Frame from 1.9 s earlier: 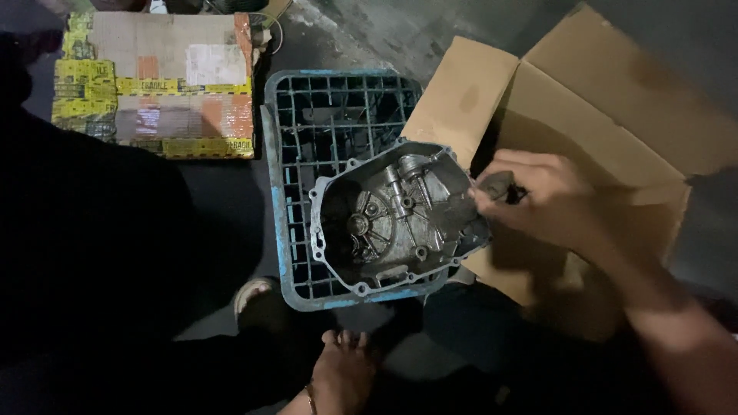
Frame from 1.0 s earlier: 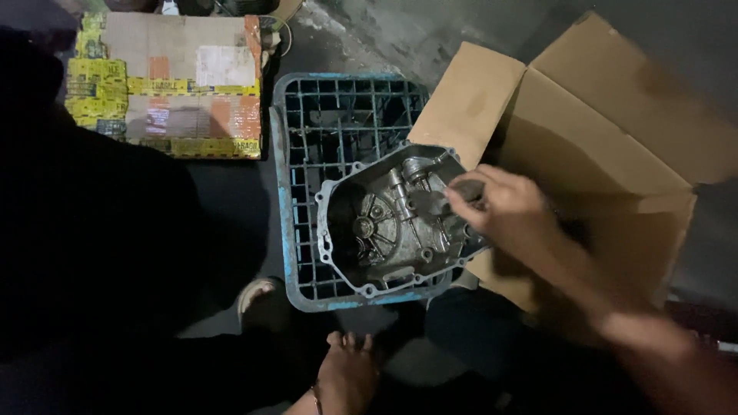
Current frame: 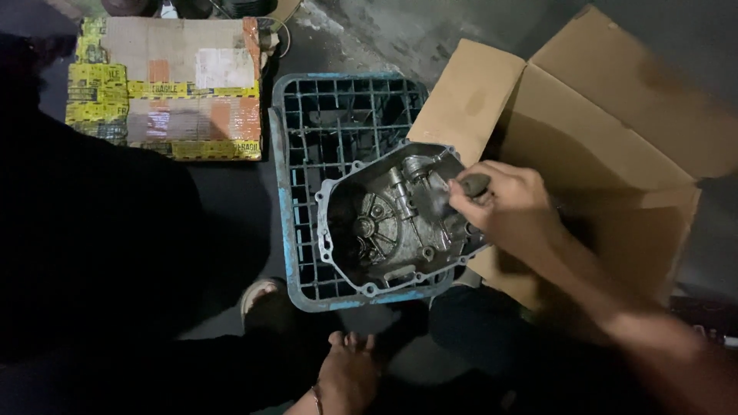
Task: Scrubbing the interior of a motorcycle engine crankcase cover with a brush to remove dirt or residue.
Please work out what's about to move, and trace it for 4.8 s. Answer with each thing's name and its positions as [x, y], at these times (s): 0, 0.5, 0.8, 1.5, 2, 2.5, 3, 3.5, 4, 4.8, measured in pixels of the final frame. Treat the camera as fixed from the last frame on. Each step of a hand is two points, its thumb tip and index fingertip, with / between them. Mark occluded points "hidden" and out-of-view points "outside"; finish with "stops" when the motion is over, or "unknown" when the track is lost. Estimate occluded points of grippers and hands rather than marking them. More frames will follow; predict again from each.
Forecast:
wooden-handled cleaning brush: [457, 193] [462, 196] [446, 178] [479, 211] [467, 186] [464, 192] [478, 189] [475, 194] [444, 186] [464, 172]
right hand: [451, 192]/[453, 197] [451, 203]/[464, 209] [461, 197]/[461, 178] [480, 216]/[477, 214] [472, 197]/[463, 180] [471, 201]/[474, 203] [474, 192]/[468, 178] [472, 201]/[474, 200] [445, 190]/[446, 180] [472, 161]/[471, 168]

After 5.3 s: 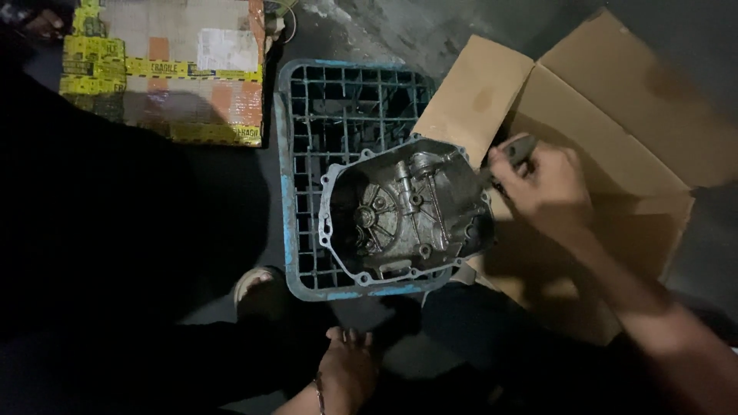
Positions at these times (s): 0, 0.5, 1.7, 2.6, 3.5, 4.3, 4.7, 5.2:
wooden-handled cleaning brush: [494, 166] [475, 165] [480, 205] [483, 202] [481, 188] [469, 165] [458, 179] [475, 184]
left hand: [376, 373]/[369, 356] [369, 365]/[368, 354] [444, 383]/[444, 363] [501, 405]/[489, 366] [509, 398]/[490, 369] [525, 392]/[501, 343] [513, 374]/[494, 336] [513, 386]/[488, 337]
right hand: [487, 162]/[494, 177] [478, 162]/[472, 166] [485, 221]/[478, 219] [491, 210]/[468, 204] [485, 185]/[481, 172] [468, 178]/[472, 171] [467, 205]/[446, 184] [482, 208]/[456, 189]

